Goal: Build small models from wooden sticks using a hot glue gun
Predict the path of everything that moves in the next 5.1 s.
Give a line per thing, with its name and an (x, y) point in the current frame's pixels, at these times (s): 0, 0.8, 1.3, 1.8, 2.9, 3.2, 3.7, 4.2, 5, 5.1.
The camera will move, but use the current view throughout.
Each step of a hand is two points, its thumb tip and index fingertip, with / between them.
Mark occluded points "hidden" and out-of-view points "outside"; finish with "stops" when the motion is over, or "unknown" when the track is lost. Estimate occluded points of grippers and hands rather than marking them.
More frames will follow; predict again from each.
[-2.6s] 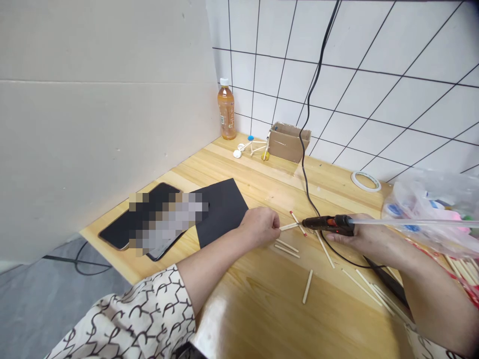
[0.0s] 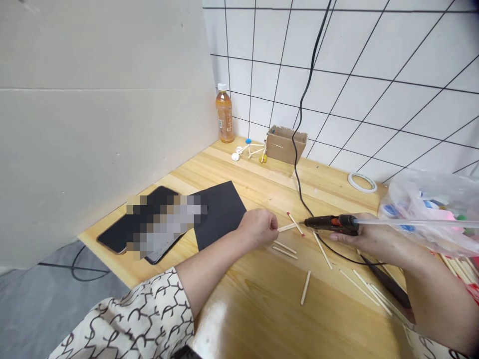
black hot glue gun: (335, 223) (342, 195) (342, 201) stops
left hand: (274, 233)/(276, 234) (273, 232)/(276, 234) (276, 234)/(276, 233) (288, 229)/(286, 226) (291, 227)/(288, 227) (291, 226)/(289, 227) (290, 227)/(289, 228) (293, 229)/(290, 227) (275, 233)/(275, 232) (275, 233)/(275, 231)
right hand: (328, 233)/(340, 239) (342, 206)/(348, 202) (309, 225)/(309, 230) (305, 229)/(304, 235) (306, 228)/(303, 233) (305, 229)/(302, 234) (305, 229)/(302, 234) (303, 230)/(302, 234) (310, 226)/(307, 230) (309, 227)/(307, 231)

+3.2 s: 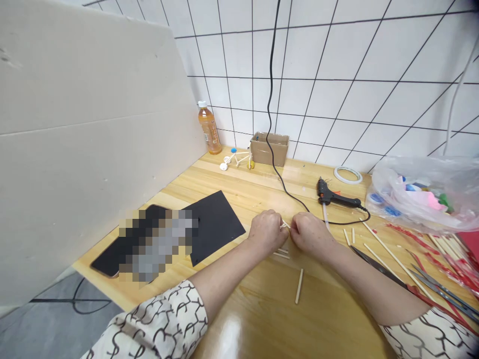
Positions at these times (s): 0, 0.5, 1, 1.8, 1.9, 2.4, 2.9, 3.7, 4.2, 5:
left hand: (282, 227)/(281, 228) (281, 228)/(280, 229) (284, 229)/(281, 228) (266, 235)/(266, 234) (265, 236)/(266, 234) (264, 234)/(266, 235) (261, 235)/(265, 237) (264, 235)/(267, 237) stops

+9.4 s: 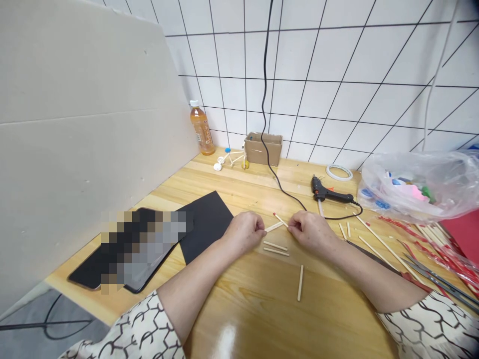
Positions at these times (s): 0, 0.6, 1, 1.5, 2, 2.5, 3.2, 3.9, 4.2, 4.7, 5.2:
right hand: (293, 226)/(291, 231) (291, 227)/(290, 230) (302, 213)/(299, 214) (330, 193)/(330, 193) (297, 232)/(293, 234) (294, 232)/(288, 230) (295, 233)/(288, 232) (301, 229)/(295, 225) (298, 232)/(293, 234) (294, 239)/(288, 241) (285, 256)/(283, 252)

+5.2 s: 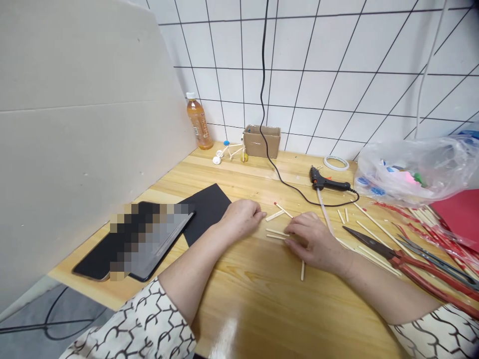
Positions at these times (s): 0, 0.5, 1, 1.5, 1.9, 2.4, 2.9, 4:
short wooden stick: (278, 232) (276, 236) (279, 240) stops
left hand: (264, 214)/(259, 222) (270, 226)/(267, 229) (268, 241)/(271, 244) (269, 243)/(272, 247) (264, 242)/(269, 248) (263, 233)/(268, 238) (261, 215)/(262, 220) (260, 215)/(261, 218)
right hand: (287, 241)/(286, 237) (290, 238)/(287, 242) (291, 243)/(290, 245) (298, 221)/(300, 228) (321, 200)/(322, 205) (334, 205)/(332, 212) (360, 217)/(357, 223) (389, 242)/(384, 244)

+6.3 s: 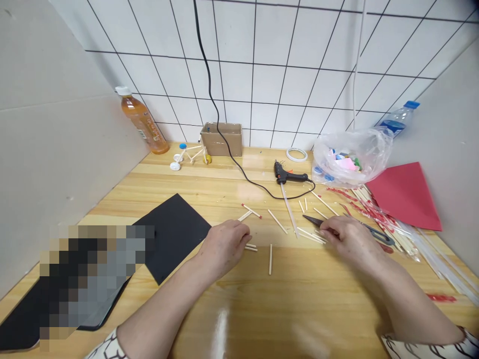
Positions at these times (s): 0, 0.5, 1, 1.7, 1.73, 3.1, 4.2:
left hand: (246, 235)/(245, 243) (246, 235)/(247, 243) (252, 248)/(251, 253) (252, 247)/(248, 254) (252, 247)/(248, 254) (246, 240)/(245, 248) (232, 241)/(236, 245)
right hand: (324, 230)/(322, 236) (328, 230)/(326, 235) (312, 238)/(310, 243) (321, 236)/(318, 239) (321, 235)/(317, 239) (306, 235)/(306, 239) (288, 254)/(286, 260)

